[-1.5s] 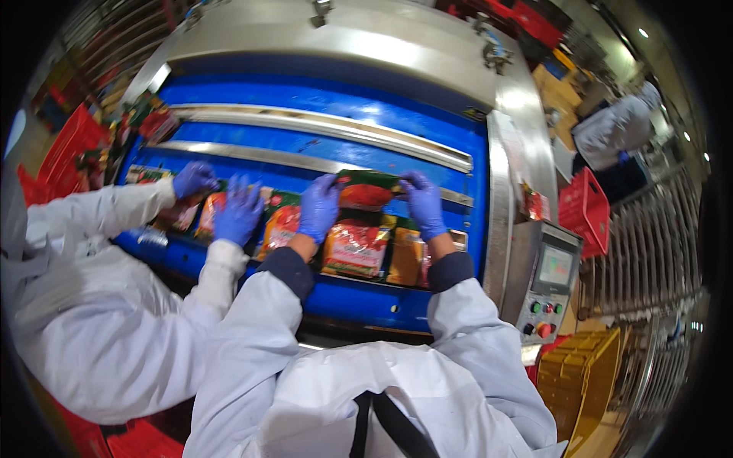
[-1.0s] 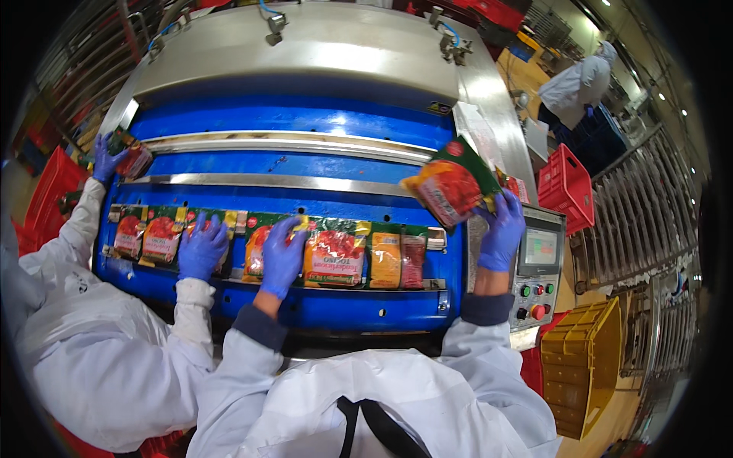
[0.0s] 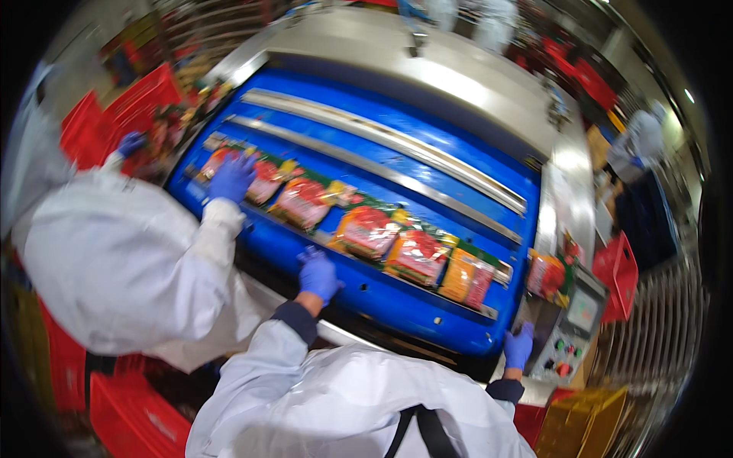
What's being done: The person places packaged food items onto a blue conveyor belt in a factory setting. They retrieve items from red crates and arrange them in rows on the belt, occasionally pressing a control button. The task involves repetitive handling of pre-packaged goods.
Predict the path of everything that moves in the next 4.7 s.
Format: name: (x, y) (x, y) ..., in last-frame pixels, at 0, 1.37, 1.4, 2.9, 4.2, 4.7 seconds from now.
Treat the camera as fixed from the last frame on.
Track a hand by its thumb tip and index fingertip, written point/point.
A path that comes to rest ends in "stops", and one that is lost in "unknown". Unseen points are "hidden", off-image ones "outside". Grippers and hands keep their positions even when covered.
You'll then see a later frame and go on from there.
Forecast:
left hand: (338, 285)/(321, 257) (338, 291)/(331, 268) (338, 293)/(330, 269) (337, 287)/(328, 261) (350, 273)/(335, 243) (355, 265)/(347, 231)
right hand: (509, 333)/(526, 323) (523, 324)/(525, 321) (523, 324)/(525, 322) (516, 328)/(527, 319) stops

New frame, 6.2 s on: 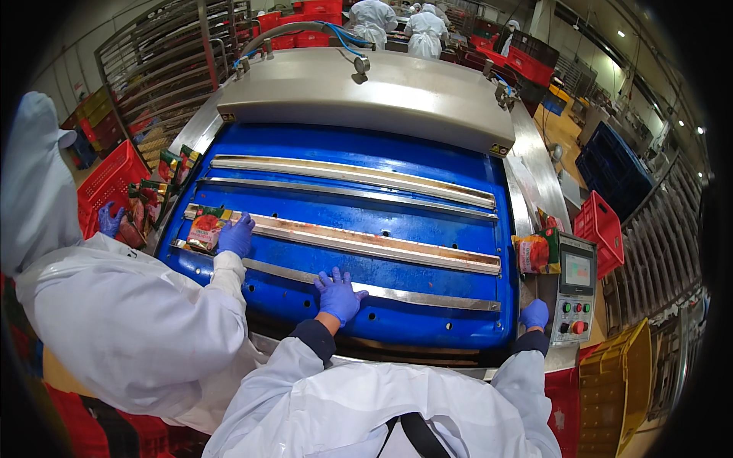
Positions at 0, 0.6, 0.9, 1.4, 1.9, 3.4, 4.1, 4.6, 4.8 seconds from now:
red and green tocino packet: (536, 253) (536, 253) (536, 253) (537, 251) (493, 245) (463, 273) stops
left hand: (364, 292)/(345, 272) (361, 304)/(347, 273) (354, 307)/(342, 272) (355, 305)/(344, 270) (450, 282)/(435, 248) (468, 292)/(467, 265) (474, 300)/(466, 264) (476, 299)/(466, 266) (480, 298)/(472, 265)
right hand: (522, 312)/(530, 309) (523, 310)/(529, 310) (522, 307)/(526, 309) (545, 265)/(545, 261) (511, 245)/(509, 241) (480, 265)/(484, 253) (539, 225)/(542, 223) (549, 221)/(551, 219) (543, 233)/(545, 230)

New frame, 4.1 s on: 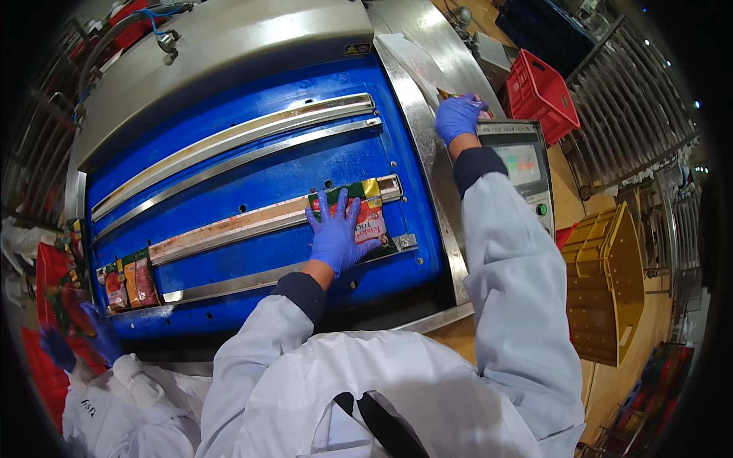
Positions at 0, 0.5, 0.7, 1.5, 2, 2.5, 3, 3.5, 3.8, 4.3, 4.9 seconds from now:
red and green tocino packet: (467, 106) (459, 106) (452, 101) (264, 202) (268, 256) (283, 262) (289, 241) (283, 236) (295, 238) (319, 239) (319, 239)
left hand: (379, 242)/(356, 199) (381, 241)/(357, 200) (386, 238)/(364, 197) (307, 207)/(297, 177) (260, 245)/(255, 235) (253, 227)/(252, 222) (271, 212)/(265, 188) (304, 240)/(296, 205) (311, 240)/(294, 204) (438, 278)/(444, 243) (439, 286)/(435, 257)
right hand: (449, 112)/(454, 109) (464, 103)/(467, 98) (462, 118)/(465, 113) (292, 198)/(286, 189) (300, 215)/(298, 210) (319, 202)/(319, 200) (314, 188)/(316, 187) (306, 222)/(302, 198) (375, 228)/(377, 205) (450, 406)/(451, 408) (410, 432)/(402, 434)

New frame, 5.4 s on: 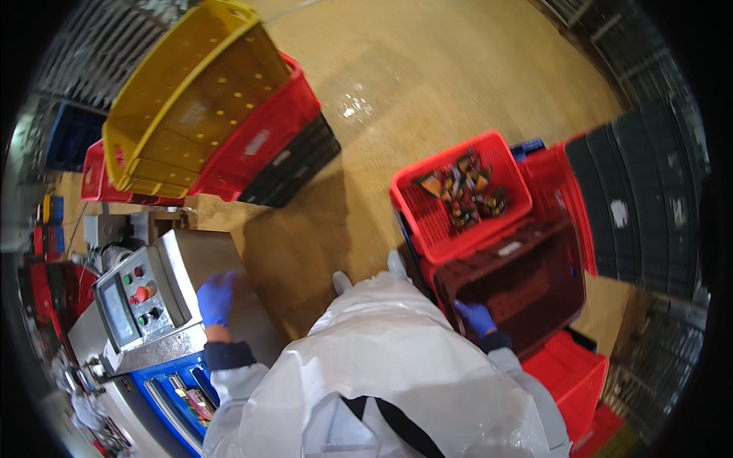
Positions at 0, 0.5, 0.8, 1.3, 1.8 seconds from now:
maroon plastic crate: (515, 286) (506, 291) (484, 293) (467, 274) (418, 161)
left hand: (231, 274)/(221, 277) (226, 198)/(203, 178) (125, 161)/(118, 172) (141, 159)/(138, 163) (144, 165)/(141, 176)
right hand: (455, 305)/(461, 313) (490, 276)/(494, 278) (479, 270)/(488, 267) (489, 267)/(495, 266) (532, 60)/(539, 83)

